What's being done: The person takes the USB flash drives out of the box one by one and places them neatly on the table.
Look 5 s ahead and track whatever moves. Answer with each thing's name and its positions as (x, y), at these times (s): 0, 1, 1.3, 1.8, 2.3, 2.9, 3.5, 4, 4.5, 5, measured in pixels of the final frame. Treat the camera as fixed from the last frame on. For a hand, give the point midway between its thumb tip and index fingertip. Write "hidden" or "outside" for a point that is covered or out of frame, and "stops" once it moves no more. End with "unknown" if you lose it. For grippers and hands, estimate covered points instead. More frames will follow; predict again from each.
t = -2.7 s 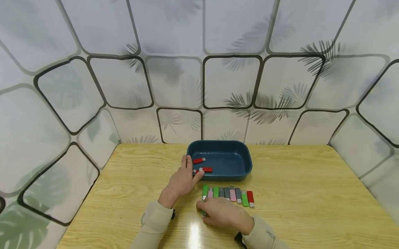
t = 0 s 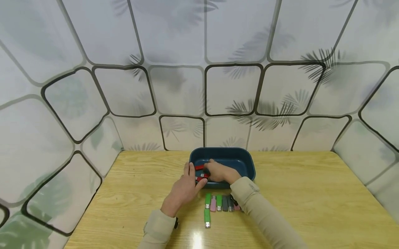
red USB flash drive: (206, 176) (210, 169) (215, 170) (217, 181) (216, 192) (215, 210) (217, 216) (217, 217) (214, 219) (213, 222)
right hand: (206, 175) (210, 171) (214, 172) (213, 184) (213, 196) (210, 212) (213, 219) (213, 221) (210, 221) (208, 225)

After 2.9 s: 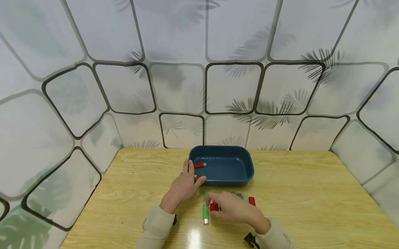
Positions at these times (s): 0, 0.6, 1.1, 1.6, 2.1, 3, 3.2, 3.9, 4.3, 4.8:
red USB flash drive: (213, 207) (216, 213) (215, 215) (213, 216) (211, 219) (211, 221) (212, 223) (212, 222) (211, 221) (210, 219)
right hand: (209, 209) (211, 216) (211, 218) (208, 218) (206, 222) (206, 224) (207, 225) (207, 224) (207, 222) (206, 220)

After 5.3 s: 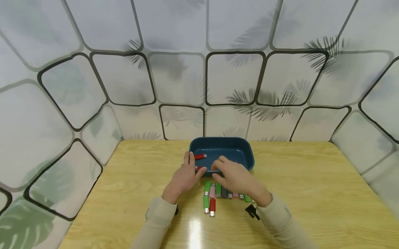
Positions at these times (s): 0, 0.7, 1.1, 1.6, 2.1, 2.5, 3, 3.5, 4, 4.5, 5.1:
red USB flash drive: (198, 168) (198, 168) (198, 168) (198, 168) (198, 168) (198, 168) (199, 166) (200, 166) (204, 159) (216, 165) (220, 188)
right hand: (212, 174) (208, 163) (209, 165) (204, 163) (204, 168) (201, 167) (201, 166) (199, 165) (206, 161) (212, 167) (216, 190)

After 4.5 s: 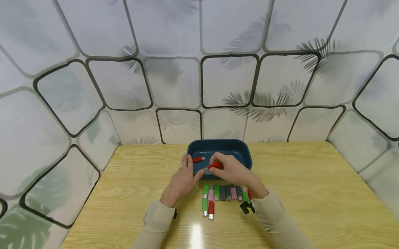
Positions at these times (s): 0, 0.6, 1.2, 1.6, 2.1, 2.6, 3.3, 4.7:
red USB flash drive: (213, 167) (217, 189) (221, 208) (221, 207) (219, 208) stops
right hand: (210, 169) (214, 193) (221, 209) (218, 208) (215, 208) (214, 207) (211, 189) (201, 167)

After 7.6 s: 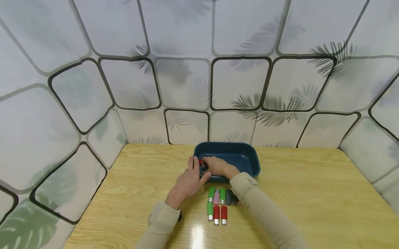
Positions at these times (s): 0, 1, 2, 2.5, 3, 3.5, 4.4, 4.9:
red USB flash drive: (202, 162) (204, 164) (214, 167) (219, 168) (225, 202) (234, 219) (230, 227) (231, 226)
right hand: (202, 169) (207, 164) (217, 166) (220, 166) (225, 195) (230, 214) (230, 219) (229, 220)

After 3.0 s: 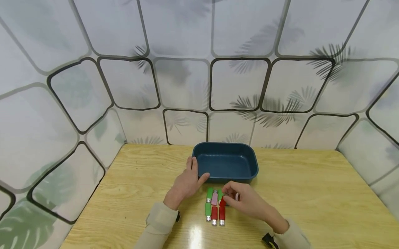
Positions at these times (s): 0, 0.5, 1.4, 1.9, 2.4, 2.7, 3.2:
red USB flash drive: (223, 202) (232, 220) (228, 228) (228, 226) (228, 221) stops
right hand: (223, 196) (228, 215) (228, 219) (227, 221) (231, 215) stops

